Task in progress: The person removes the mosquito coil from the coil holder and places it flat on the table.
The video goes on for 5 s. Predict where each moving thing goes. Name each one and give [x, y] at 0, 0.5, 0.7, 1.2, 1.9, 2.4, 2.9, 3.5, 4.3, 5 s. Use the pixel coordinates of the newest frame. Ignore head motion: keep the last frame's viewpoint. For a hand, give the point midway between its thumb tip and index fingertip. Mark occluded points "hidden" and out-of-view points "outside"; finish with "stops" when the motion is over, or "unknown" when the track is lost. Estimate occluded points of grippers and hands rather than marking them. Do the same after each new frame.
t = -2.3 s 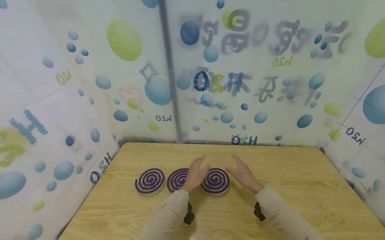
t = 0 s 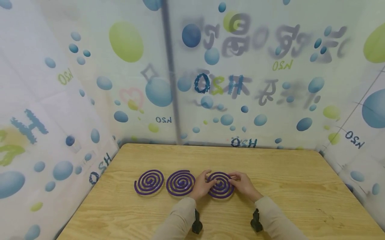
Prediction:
purple spiral mosquito coil: [220, 185] [221, 185] [220, 184] [220, 181] [216, 165] [216, 161] [219, 163] [221, 168] stops
left hand: [210, 176] [211, 177] [210, 176] [211, 173] [205, 159] [201, 159] [203, 165] [206, 169] [205, 173] [205, 174]
right hand: [226, 178] [225, 177] [225, 177] [226, 174] [224, 160] [224, 155] [227, 159] [230, 165] [230, 168] [229, 169]

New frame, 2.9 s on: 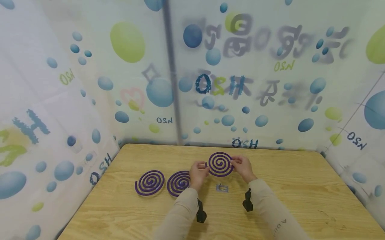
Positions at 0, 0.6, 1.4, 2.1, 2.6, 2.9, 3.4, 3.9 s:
purple spiral mosquito coil: [220, 164] [222, 169] stops
left hand: [204, 166] [207, 170] [206, 174] [206, 175] [206, 174] [207, 173] [207, 169] [208, 164]
right hand: [228, 160] [231, 166] [231, 169] [230, 170] [231, 169] [231, 169] [232, 169] [229, 166]

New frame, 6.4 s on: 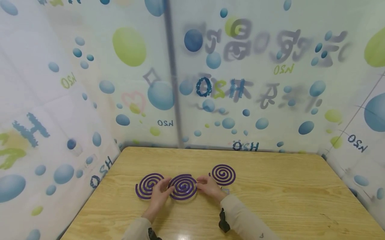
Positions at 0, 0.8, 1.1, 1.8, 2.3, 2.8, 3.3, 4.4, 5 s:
purple spiral mosquito coil: [183, 187] [185, 187] [187, 187] [192, 188] [195, 186] [194, 185] [195, 184] [193, 176] [193, 167]
left hand: [169, 183] [171, 185] [172, 187] [177, 187] [180, 186] [180, 185] [181, 182] [177, 173] [178, 168]
right hand: [193, 184] [194, 185] [195, 186] [200, 185] [202, 181] [201, 180] [202, 181] [202, 172] [203, 163]

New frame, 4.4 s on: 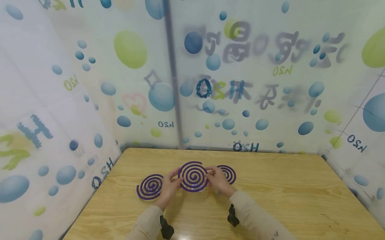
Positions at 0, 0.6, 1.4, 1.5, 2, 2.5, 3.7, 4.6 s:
purple spiral mosquito coil: [194, 176] [194, 167] [196, 167] [196, 168] [196, 170] stops
left hand: [178, 174] [178, 169] [181, 170] [182, 171] [183, 173] [182, 175] [181, 171] [168, 169]
right hand: [202, 172] [203, 164] [205, 168] [206, 169] [205, 171] [205, 172] [203, 169] [189, 172]

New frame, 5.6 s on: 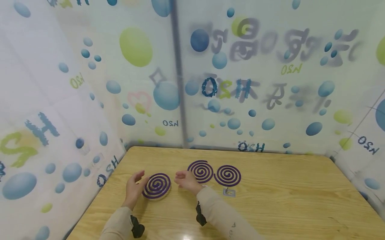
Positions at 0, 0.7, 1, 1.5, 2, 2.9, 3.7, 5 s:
purple spiral mosquito coil: [156, 186] [157, 186] [160, 186] [165, 186] [172, 187] [179, 188] [179, 187] [202, 172]
left hand: [143, 175] [145, 181] [149, 182] [154, 181] [161, 182] [169, 183] [168, 182] [187, 171]
right hand: [172, 177] [167, 184] [168, 185] [174, 185] [181, 182] [186, 182] [187, 182] [210, 166]

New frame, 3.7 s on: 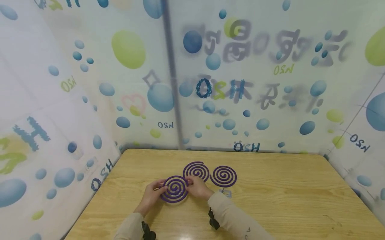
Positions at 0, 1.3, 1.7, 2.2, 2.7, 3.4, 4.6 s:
purple spiral mosquito coil: [174, 189] [197, 173] [214, 171] [234, 171] [245, 173] [251, 176] [252, 177]
left hand: [164, 184] [183, 173] [196, 171] [216, 171] [228, 172] [235, 177] [239, 180]
right hand: [182, 184] [206, 167] [223, 165] [243, 165] [254, 169] [260, 174] [262, 176]

